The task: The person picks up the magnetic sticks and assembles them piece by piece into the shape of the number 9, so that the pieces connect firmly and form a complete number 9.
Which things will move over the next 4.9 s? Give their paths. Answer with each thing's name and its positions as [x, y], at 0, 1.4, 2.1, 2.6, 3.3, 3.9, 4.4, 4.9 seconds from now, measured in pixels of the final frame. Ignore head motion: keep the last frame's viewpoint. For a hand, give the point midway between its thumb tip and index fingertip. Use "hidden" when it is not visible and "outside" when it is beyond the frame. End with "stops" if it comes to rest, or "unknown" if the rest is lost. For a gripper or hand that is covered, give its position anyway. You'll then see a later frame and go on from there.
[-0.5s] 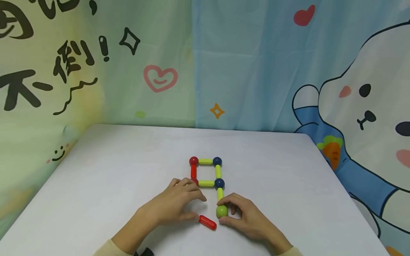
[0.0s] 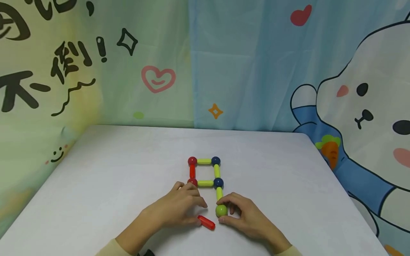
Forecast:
red magnetic stick: [206, 223] [205, 217] [204, 211] [206, 213] [206, 211] [203, 210] stops
left hand: [209, 214] [209, 216] [207, 211] [209, 212] [209, 210] [202, 204] [192, 201] [186, 199]
right hand: [223, 209] [224, 208] [224, 208] [223, 208] [222, 208] [221, 208] [218, 210] [213, 210]

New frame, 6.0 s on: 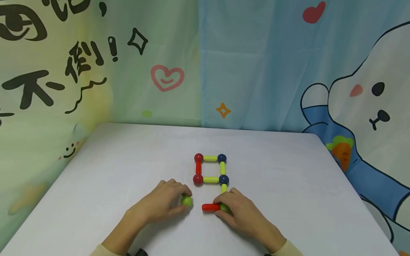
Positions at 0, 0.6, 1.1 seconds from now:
green magnetic ball: [186, 202] [193, 207] [193, 204]

